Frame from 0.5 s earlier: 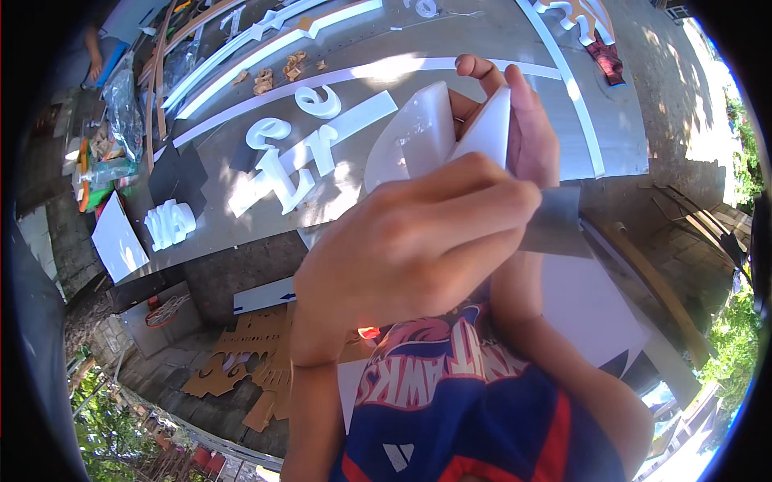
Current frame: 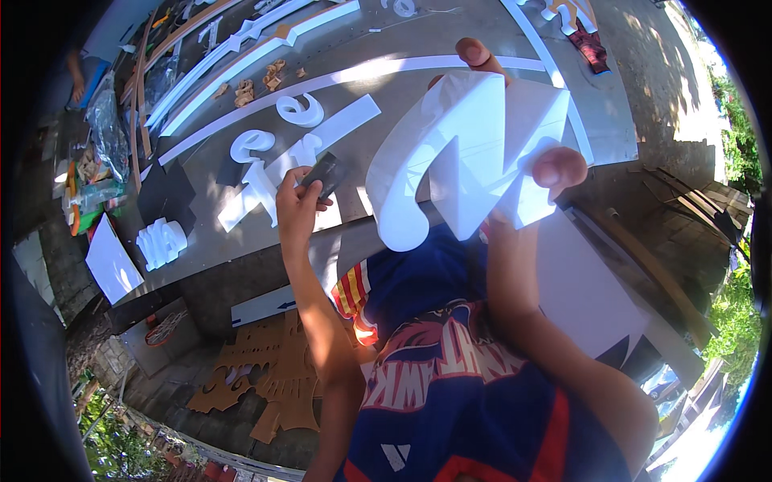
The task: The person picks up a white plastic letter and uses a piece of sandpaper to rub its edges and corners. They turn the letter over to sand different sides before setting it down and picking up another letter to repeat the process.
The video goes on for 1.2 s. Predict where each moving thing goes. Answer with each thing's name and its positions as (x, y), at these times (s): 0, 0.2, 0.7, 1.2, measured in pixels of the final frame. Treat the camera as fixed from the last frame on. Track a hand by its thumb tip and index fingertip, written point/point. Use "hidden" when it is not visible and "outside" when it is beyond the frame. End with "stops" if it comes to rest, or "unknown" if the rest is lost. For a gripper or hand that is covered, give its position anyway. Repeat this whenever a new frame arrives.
white plastic letter M: (464, 154) (487, 133) hidden outside
dark gray sandpaper piece: (321, 176) (329, 150) (334, 159) hidden
left hand: (318, 182)/(313, 171) (326, 165)/(314, 150) (351, 185)/(326, 161) (357, 166)/(287, 125)
right hand: (600, 101)/(492, 53) (676, 89)/outside unknown

